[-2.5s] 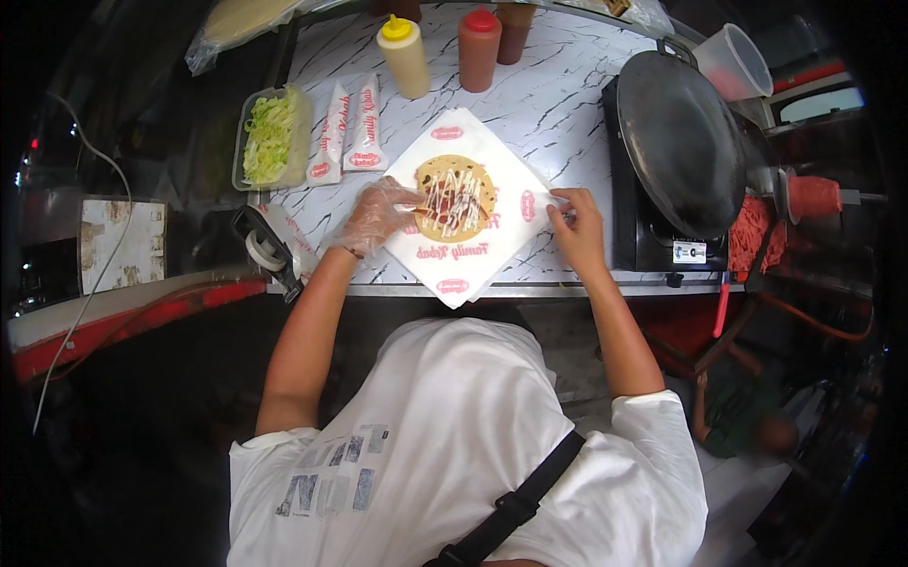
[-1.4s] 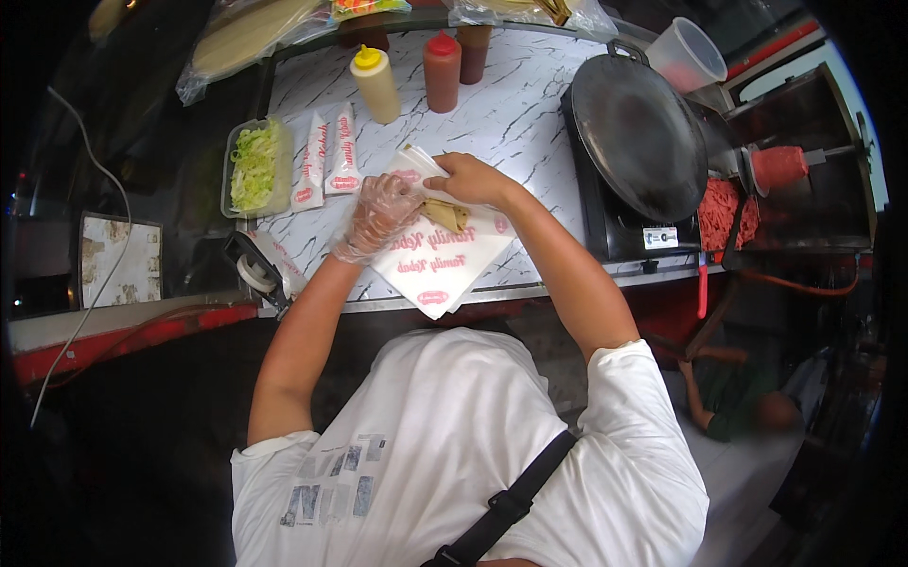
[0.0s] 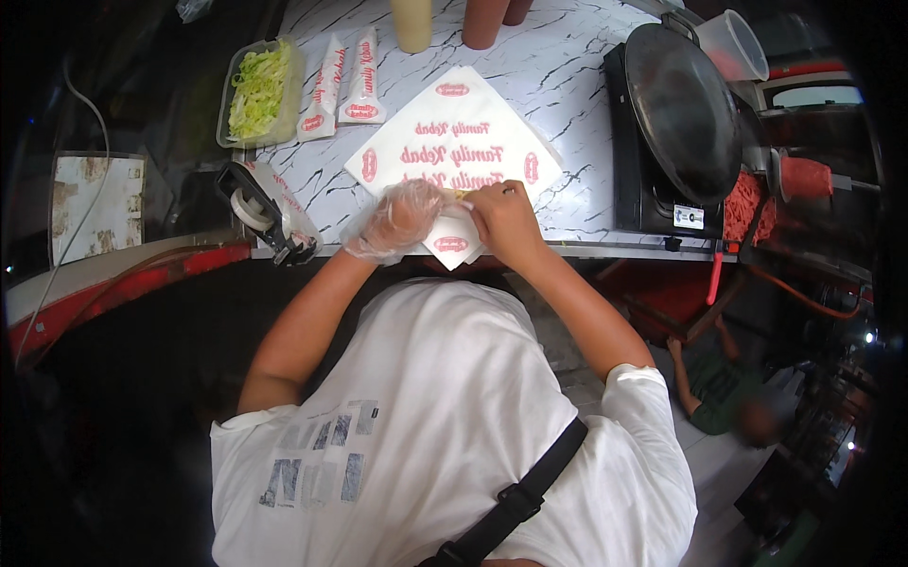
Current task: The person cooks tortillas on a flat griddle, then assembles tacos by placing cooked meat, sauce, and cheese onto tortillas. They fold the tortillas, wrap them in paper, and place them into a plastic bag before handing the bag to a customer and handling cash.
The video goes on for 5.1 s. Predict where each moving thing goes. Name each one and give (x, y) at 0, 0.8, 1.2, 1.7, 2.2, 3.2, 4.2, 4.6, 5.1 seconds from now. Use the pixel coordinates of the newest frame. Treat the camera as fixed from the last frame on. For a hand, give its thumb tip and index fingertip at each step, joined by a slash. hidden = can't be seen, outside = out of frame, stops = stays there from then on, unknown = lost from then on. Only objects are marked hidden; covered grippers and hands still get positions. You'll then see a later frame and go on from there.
printed paper kebab wrap: (451, 217) (457, 179) (467, 162) (454, 156) (449, 131) (482, 143) (245, 245) (275, 201) (396, 196)
left hand: (436, 214)/(443, 201) (438, 189)/(440, 173) (429, 172)/(420, 163) (409, 168)/(409, 163) (415, 142)/(420, 134) (485, 195)/(471, 180) (267, 287)/(271, 266) (299, 251)/(296, 244) (359, 223)/(401, 269)
right hand: (469, 211)/(470, 205) (470, 189)/(470, 172) (461, 185)/(451, 156) (460, 184)/(441, 162) (467, 147)/(464, 134) (503, 195)/(512, 174) (304, 244)/(308, 242) (327, 245)/(340, 242) (404, 240)/(416, 223)

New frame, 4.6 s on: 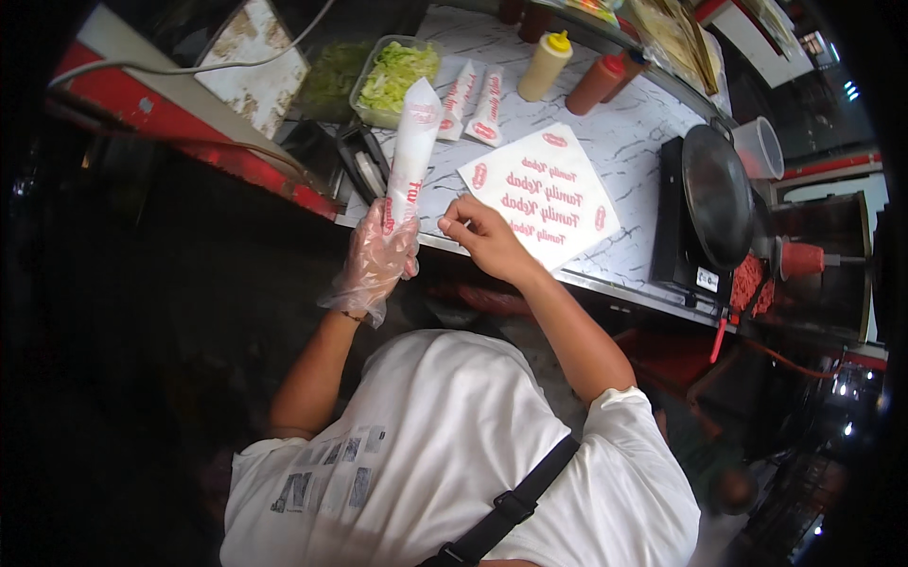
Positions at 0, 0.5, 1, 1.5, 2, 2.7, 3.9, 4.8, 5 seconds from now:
printed paper kebab wrap: (407, 170) (538, 199) (593, 223) (557, 261) (540, 239) (551, 220) (539, 228) (535, 225) (544, 213)
left hand: (416, 222)/(409, 216) (497, 209)/(524, 254) (565, 231)/(579, 199) (535, 272)/(535, 273) (516, 253)/(501, 261) (547, 291)/(546, 246) (536, 296)/(536, 246) (533, 294)/(536, 245) (544, 262)/(545, 219)
right hand: (436, 227)/(444, 230) (526, 234)/(535, 225) (575, 221)/(586, 201) (554, 285)/(560, 280) (531, 246)/(543, 226) (443, 211)/(443, 194) (537, 224)/(544, 212) (536, 202)/(550, 190) (568, 221)/(579, 208)

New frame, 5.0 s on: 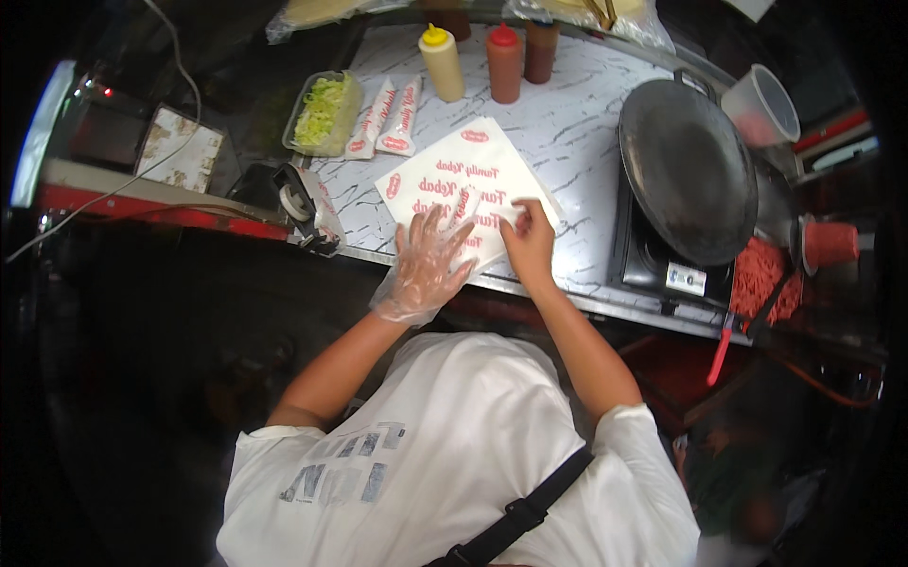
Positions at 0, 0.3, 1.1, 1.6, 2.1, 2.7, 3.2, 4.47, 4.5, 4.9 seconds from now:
printed paper kebab wrap: (460, 215) (430, 173) (386, 98) stops
left hand: (471, 267)/(466, 222) (443, 186)/(445, 162) (441, 185)/(441, 123) (448, 210)/(460, 153) (473, 244)/(498, 195) (454, 201)/(461, 151) (329, 149)/(381, 134) (330, 228)/(335, 190) (329, 231)/(334, 195) (290, 250)/(284, 229)
right hand: (500, 220)/(512, 205) (517, 262)/(523, 244) (477, 149)/(467, 154) (469, 103)/(465, 115) (459, 112)/(459, 121) (495, 125)/(490, 142) (440, 99)/(448, 86) (110, 107)/(81, 109) (90, 122)/(63, 128) (100, 133)/(76, 144)

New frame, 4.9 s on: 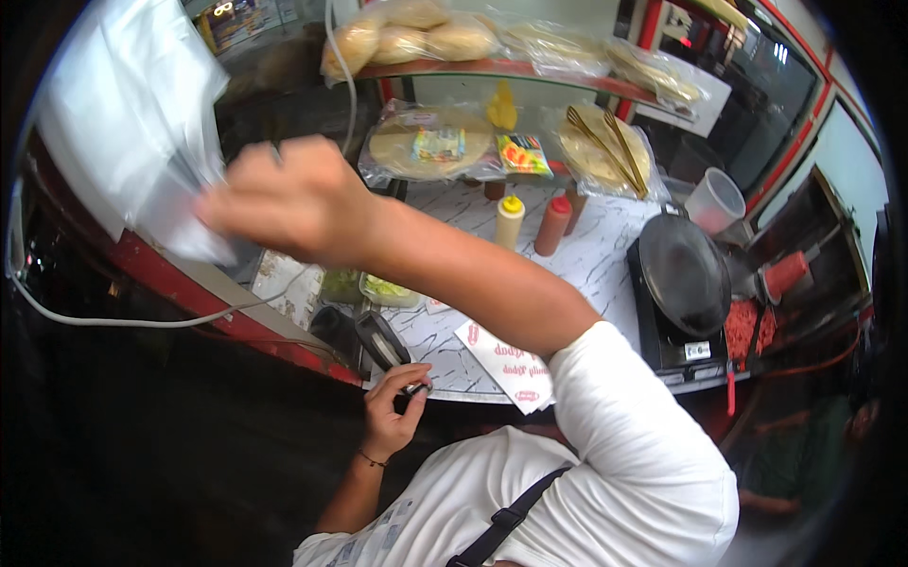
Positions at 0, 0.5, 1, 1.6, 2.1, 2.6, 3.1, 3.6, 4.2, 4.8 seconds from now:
printed paper kebab wrap: (455, 253) (455, 253) (455, 253) (455, 253) (455, 253) (455, 253) (456, 257) (537, 333) hidden hidden
paper-wrapped kebab roll: (471, 269) (471, 269) (471, 269) (471, 269) (466, 265) (548, 347) hidden hidden hidden hidden
paper-wrapped kebab roll: (440, 282) (440, 282) (440, 282) (440, 282) (440, 282) (440, 282) (440, 282) (440, 282) (434, 275) (525, 347)
translucent plastic bag: (177, 213) (601, 371) (561, 366) (482, 351) (418, 247) (521, 302) (533, 294) (527, 294) stops
left hand: (424, 392)/(424, 374) (557, 377)/(558, 362) (484, 337)/(470, 330) (416, 357)/(407, 344) (387, 278)/(385, 279) (499, 348)/(492, 343) (510, 369)/(505, 362) (498, 344)/(496, 342) (509, 368)/(506, 356) (489, 344)/(486, 341)
right hand: (255, 216)/(225, 211) (627, 372)/(626, 344) (550, 382)/(529, 386) (522, 353)/(527, 368) (457, 283)/(477, 254) (550, 354)/(537, 320) (455, 281)/(464, 258) (535, 352)/(535, 323) (429, 288)/(449, 259) (529, 353)/(531, 325)

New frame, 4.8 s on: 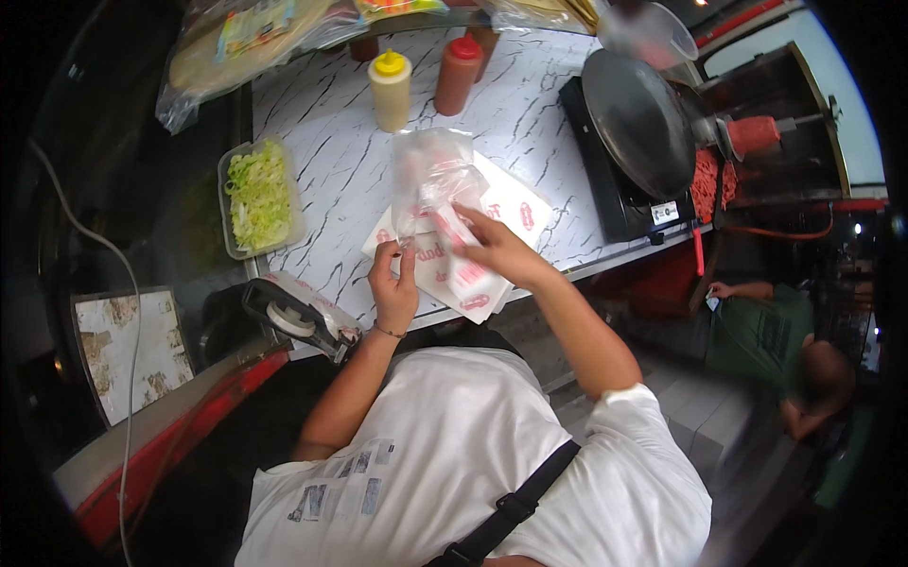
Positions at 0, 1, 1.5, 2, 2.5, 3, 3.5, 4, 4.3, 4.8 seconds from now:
translucent plastic bag: (436, 184) (721, 322) (658, 339) (685, 338) (690, 339) (735, 335) (691, 337) stops
blue banknote: hidden (767, 320) (767, 320) (748, 359) (755, 357) (688, 376) (587, 276) (602, 342) (631, 381) (617, 310)
left hand: (410, 250)/(405, 247) (761, 229)/(765, 224) (674, 326)/(668, 341) (702, 331)/(695, 344) (712, 333)/(704, 349) (732, 310)/(719, 334) (618, 332)/(616, 326) (573, 345)/(590, 317) (568, 368)/(581, 341) (565, 275)/(563, 276)
right hand: (464, 253)/(456, 211) (770, 312)/(777, 303) (703, 346)/(704, 342) (731, 357)/(729, 350) (740, 356)/(738, 350) (667, 385)/(664, 379) (564, 275)/(557, 268) (576, 338)/(570, 332) (601, 377)/(600, 371) (593, 315)/(585, 299)

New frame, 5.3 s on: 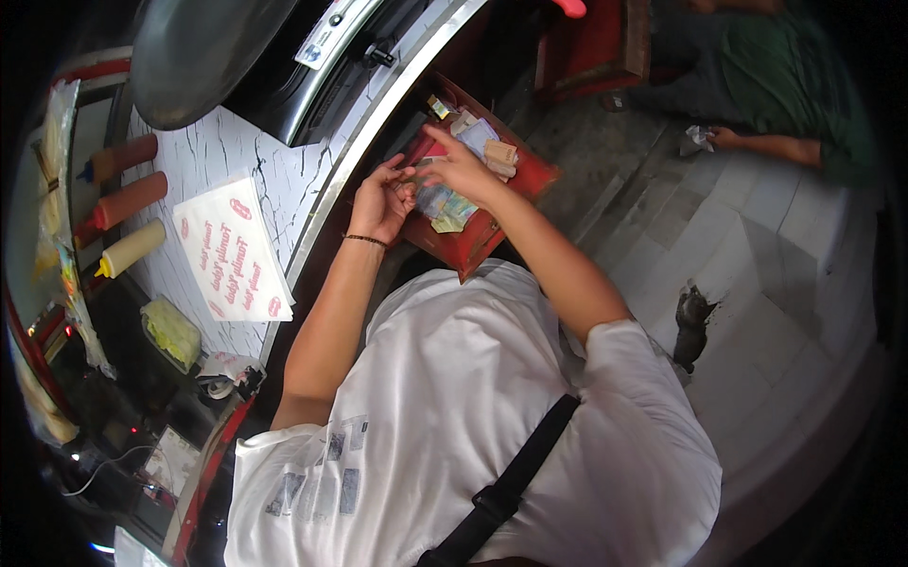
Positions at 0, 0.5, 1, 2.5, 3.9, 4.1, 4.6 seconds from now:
bunch of orange and purple banknotes: (497, 156) (485, 169) (453, 179) (354, 253) (363, 191) (394, 172) (449, 65)
yellow-green banknotes: (451, 213) (451, 213) (451, 213) (449, 206) (434, 209) (416, 181) (474, 102)
left hand: (395, 171)/(402, 158) (415, 205)/(429, 190) (429, 214)/(434, 203) (327, 230)/(348, 209) (371, 182)/(382, 157) (378, 156)/(404, 121) (459, 24)/(503, 4)
right hand: (432, 169)/(428, 134) (478, 147)/(468, 133) (466, 182)/(454, 161) (439, 193)/(448, 184) (453, 203)/(439, 196) (403, 157)/(412, 127) (538, 135)/(564, 119)

